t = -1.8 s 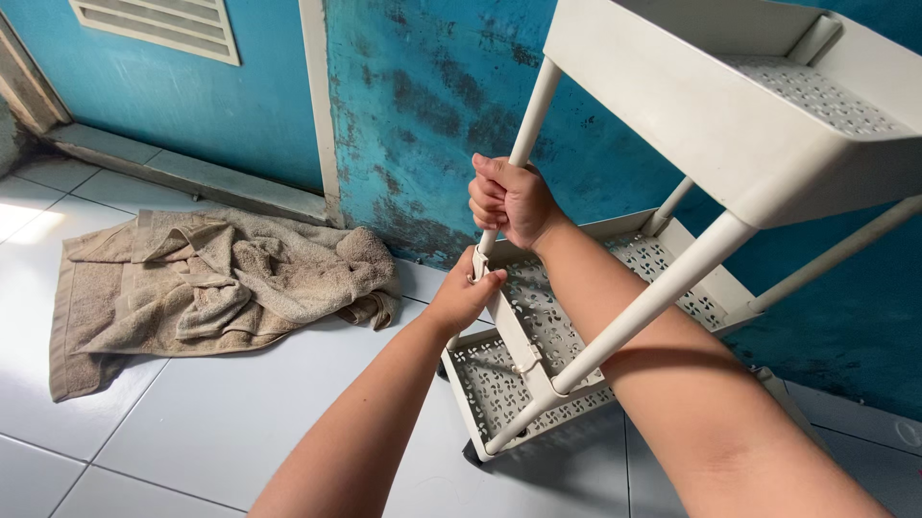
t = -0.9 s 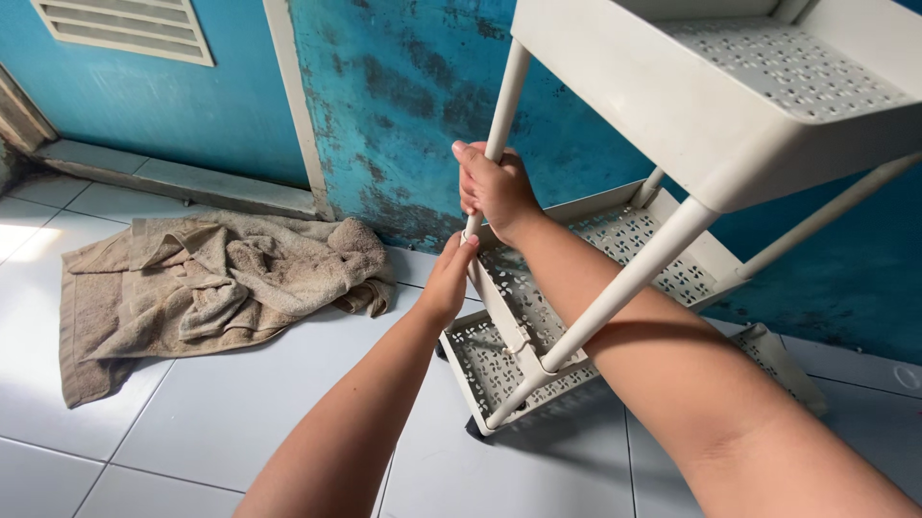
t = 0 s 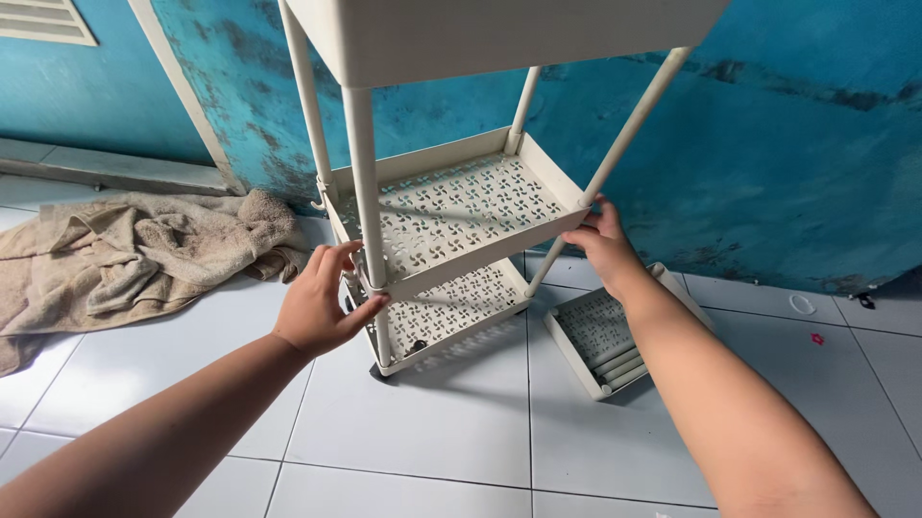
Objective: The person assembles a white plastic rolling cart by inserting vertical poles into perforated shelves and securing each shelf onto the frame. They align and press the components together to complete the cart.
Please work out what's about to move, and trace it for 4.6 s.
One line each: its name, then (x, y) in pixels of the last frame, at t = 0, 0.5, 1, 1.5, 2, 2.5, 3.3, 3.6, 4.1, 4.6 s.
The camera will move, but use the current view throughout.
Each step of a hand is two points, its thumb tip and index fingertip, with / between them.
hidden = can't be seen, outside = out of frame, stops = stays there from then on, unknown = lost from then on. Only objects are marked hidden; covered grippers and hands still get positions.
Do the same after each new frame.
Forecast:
white plastic rolling cart: (449, 216) (421, 180) (424, 174) (425, 180) (430, 181) (405, 174) (410, 171) (407, 171) (410, 185) (409, 185)
left hand: (385, 298)/(358, 243) (318, 210)/(279, 172) (319, 206)/(290, 177) (290, 156)/(300, 171) (297, 155)/(308, 165) (437, 243)/(428, 204) (472, 219)/(451, 200) (471, 218)/(451, 200) (475, 243)/(455, 231) (467, 246)/(450, 228)
right hand: (571, 230)/(596, 195) (533, 219)/(556, 188) (518, 229)/(529, 212) (529, 211)/(527, 213) (529, 214)/(529, 217) (504, 221)/(499, 220) (479, 349)/(478, 333) (481, 358)/(498, 345) (498, 350)/(505, 319) (502, 335)/(505, 302)

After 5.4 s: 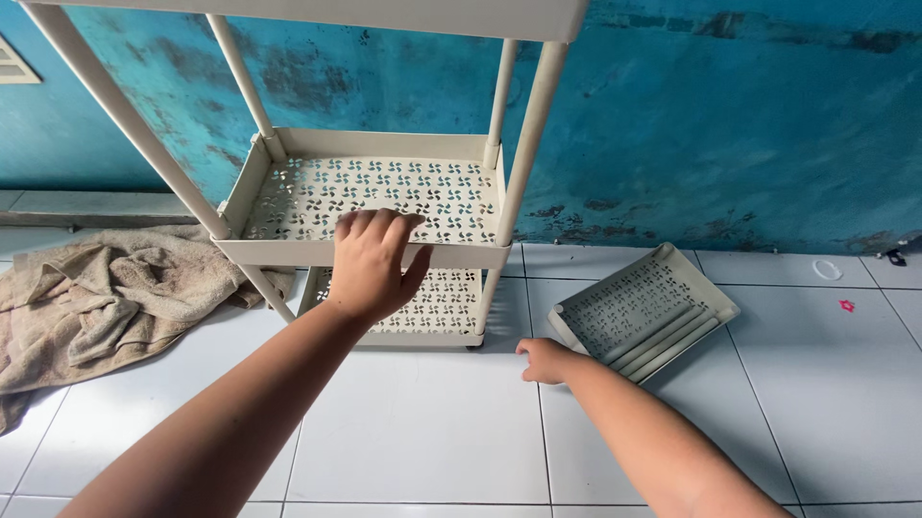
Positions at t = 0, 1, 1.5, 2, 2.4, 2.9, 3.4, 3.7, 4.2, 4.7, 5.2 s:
white plastic rolling cart: (372, 201) (364, 182) (370, 180) (375, 181) (375, 183) (376, 183) (377, 182) (375, 183) (373, 192) stops
white perforated shelf tray: (644, 315) (644, 315) (644, 315) (644, 315) (644, 315) (644, 315) (644, 315) (644, 315) (644, 315) (644, 315) (572, 377)
left hand: (424, 248)/(418, 224) (438, 225)/(400, 210) (441, 225)/(402, 219) (444, 231)/(408, 223) (447, 233)/(411, 226) (450, 237)/(412, 227) (447, 236)/(413, 226) (438, 224)/(420, 183) (460, 269)/(447, 211) (518, 328)/(494, 264) (500, 394)/(475, 370)
right hand: (525, 378)/(519, 353) (549, 383)/(545, 365) (511, 369)/(516, 343) (465, 345)/(473, 320) (466, 339)/(485, 328) (469, 343)/(481, 332) (480, 361)/(489, 328) (511, 357)/(512, 329) (575, 354)/(575, 334) (575, 402)/(588, 382) (525, 400)/(514, 388)

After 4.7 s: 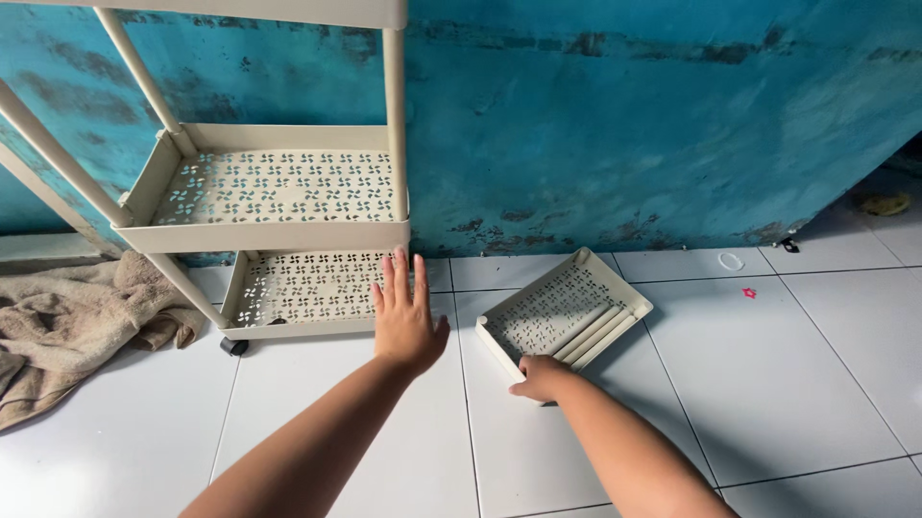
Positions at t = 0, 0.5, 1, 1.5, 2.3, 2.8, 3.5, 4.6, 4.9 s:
white perforated shelf tray: (565, 318) (504, 363) (508, 366) (512, 366) (521, 339) (522, 312) (512, 323) (505, 309) (513, 288)
white plastic pole: (579, 332) (579, 332) (579, 332) (511, 399) (517, 354) (527, 360) (515, 367) (665, 299) (695, 392)
white plastic pole: (588, 335) (588, 335) (588, 335) hidden hidden hidden hidden (664, 307) (692, 397)
white plastic pole: (596, 338) (596, 338) (596, 338) hidden hidden hidden hidden (661, 314) (687, 402)
white plastic pole: (605, 342) (605, 342) (605, 342) hidden hidden hidden hidden (659, 320) (684, 407)
left hand: (444, 316)/(414, 255) (440, 391)/(415, 371) (439, 430)/(406, 401) (450, 419)/(433, 435) (465, 358)/(460, 350) (449, 341)/(449, 326) (442, 349)/(439, 333) (435, 336)/(428, 317) (446, 320)/(439, 308)
right hand: (515, 391)/(528, 371) (466, 395)/(456, 385) (520, 398)/(495, 382) (515, 402)/(500, 393) (544, 358)/(525, 353) (546, 371)/(526, 339) (526, 381)/(494, 342) (633, 306)/(629, 283) (654, 387)/(656, 363)

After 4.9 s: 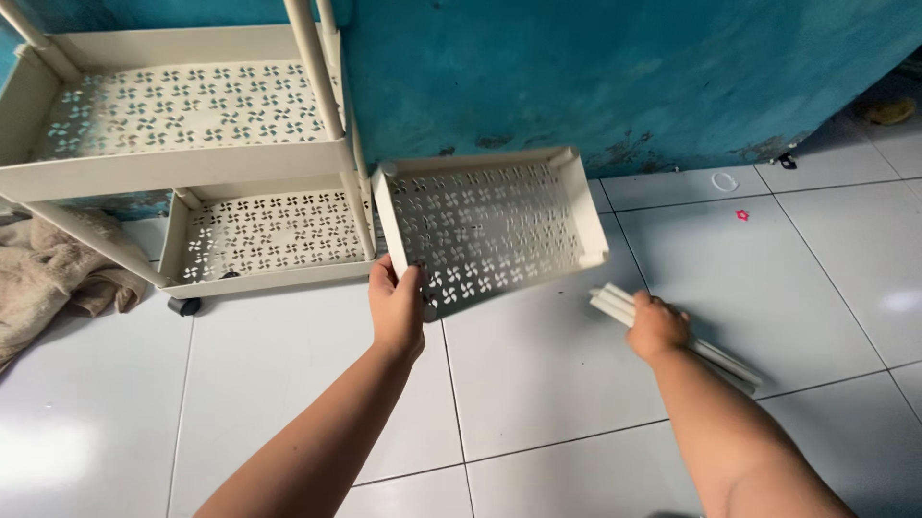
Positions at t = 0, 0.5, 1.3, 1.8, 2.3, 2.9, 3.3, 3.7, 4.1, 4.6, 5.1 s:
white perforated shelf tray: (490, 230) (526, 181) (543, 205) (520, 178) (455, 224) (355, 291) (341, 312) (325, 325) (308, 327) (292, 337) (287, 342)
white plastic pole: (680, 331) (579, 321) (639, 252) (658, 142) (591, 197) (532, 158) (404, 210) (403, 254) (423, 254) (433, 247) (411, 249)
white plastic pole: (677, 337) (565, 311) (563, 331) stops
white plastic pole: (674, 342) (566, 321) (564, 346) stops
white plastic pole: (671, 348) (565, 326) (573, 375) stops
left hand: (416, 268)/(408, 255) (447, 256)/(464, 245) (416, 251)/(450, 245) (359, 235)/(400, 231) (265, 192)/(327, 237) (238, 153)/(290, 208) (227, 210)/(265, 236) (230, 218)/(267, 242) (227, 208)/(258, 236) (230, 194)/(254, 243) (254, 195)/(264, 241)
right hand: (638, 328)/(640, 304) (547, 323)/(533, 309) (633, 256)/(615, 243) (666, 99)/(646, 97) (585, 158)/(573, 168) (526, 186)/(534, 154) (401, 224)/(385, 191) (327, 265)/(351, 248) (312, 261)/(345, 226) (298, 251)/(350, 238) (317, 243)/(364, 272)

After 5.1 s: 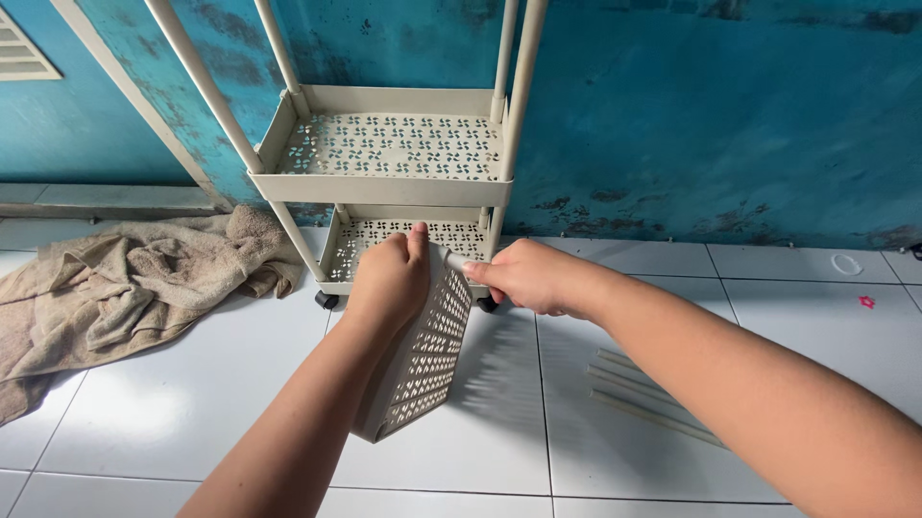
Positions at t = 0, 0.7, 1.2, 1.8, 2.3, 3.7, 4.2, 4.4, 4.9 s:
white perforated shelf tray: (422, 345) (412, 334) (420, 333) (474, 340) (478, 363) (463, 371) (451, 380) (451, 382) (449, 374)
white plastic pole: (540, 281) (547, 266) (546, 269) (574, 237) (448, 237) (383, 264) (335, 308) stops
white plastic pole: (634, 367) (634, 367) (634, 367) (634, 367) (634, 367) (594, 263) (560, 287) (556, 291) (543, 303)
left hand: (419, 223)/(413, 260) (403, 211)/(402, 246) (425, 217)/(417, 252) (410, 234)/(430, 260) (380, 291)/(400, 304) (359, 319)/(373, 338) (366, 353)/(363, 352) (363, 360)/(347, 357) (449, 387)/(434, 340)
right hand: (464, 266)/(495, 295) (479, 263)/(512, 264) (489, 251)/(535, 284) (615, 166)/(612, 190) (662, 287)/(676, 295) (595, 249)/(597, 250) (572, 272)/(563, 282) (566, 280)/(560, 290) (556, 303)/(553, 309)

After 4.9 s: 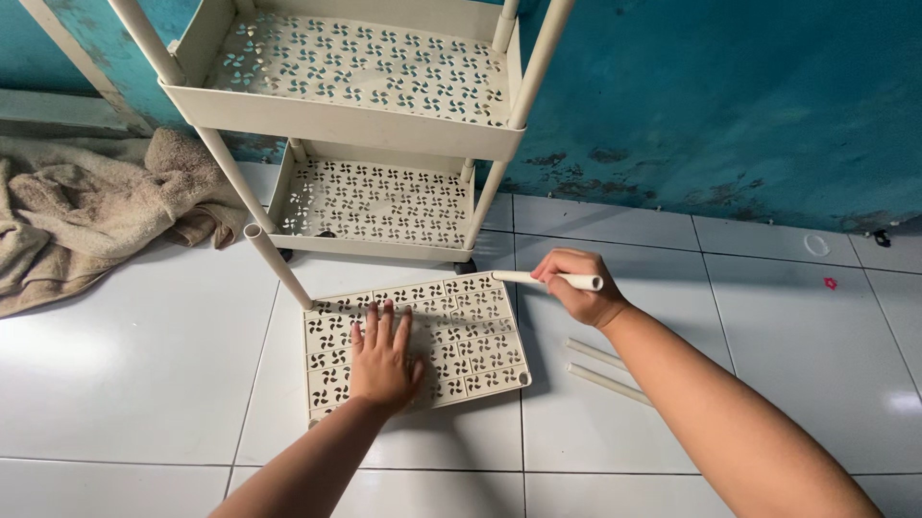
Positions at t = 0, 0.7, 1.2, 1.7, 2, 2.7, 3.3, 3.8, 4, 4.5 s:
white plastic pole: (546, 279) (517, 218) (536, 236) (528, 231) (532, 235) (537, 242) (538, 241) (541, 244) (536, 238) (537, 230)
white plastic pole: (605, 357) (605, 357) (605, 357) (605, 357) (605, 357) (605, 357) (605, 357) (605, 357) (605, 357) (626, 356)
left hand: (421, 357)/(406, 305) (434, 364)/(399, 306) stops
right hand: (551, 276)/(547, 282) (511, 211)/(521, 227) (547, 214)/(544, 228) (513, 227)/(523, 242) (514, 229)/(529, 247) (525, 227)/(526, 249) (517, 236)/(527, 251) (525, 228)/(523, 244) (520, 226)/(519, 243) (611, 355)/(601, 340)

